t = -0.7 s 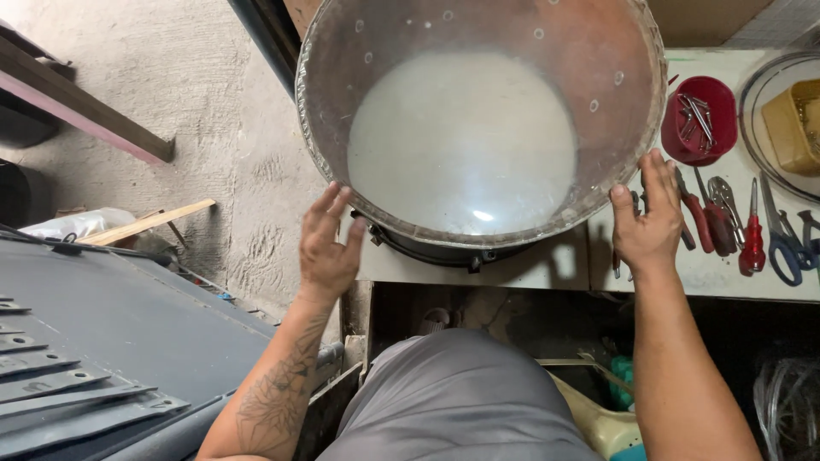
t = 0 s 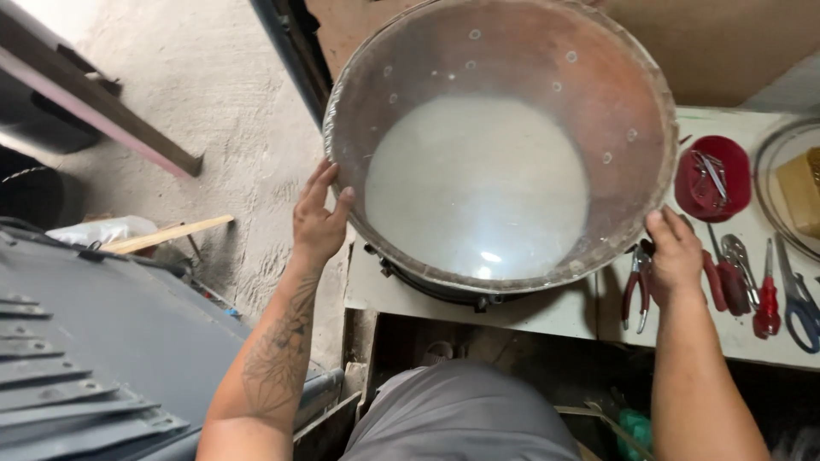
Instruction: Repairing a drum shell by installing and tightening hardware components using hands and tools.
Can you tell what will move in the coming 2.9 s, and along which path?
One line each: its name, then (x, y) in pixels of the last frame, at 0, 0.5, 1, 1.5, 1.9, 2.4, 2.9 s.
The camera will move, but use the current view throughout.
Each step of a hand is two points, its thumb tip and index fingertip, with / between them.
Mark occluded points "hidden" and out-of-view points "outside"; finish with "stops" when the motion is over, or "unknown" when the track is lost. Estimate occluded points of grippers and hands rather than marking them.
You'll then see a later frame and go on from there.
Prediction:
left hand: (349, 189)/(335, 165) (355, 175)/(332, 151) (592, 249)/(597, 226) outside outside outside outside
right hand: (651, 215)/(662, 205) (671, 241)/(668, 232) outside outside outside outside outside

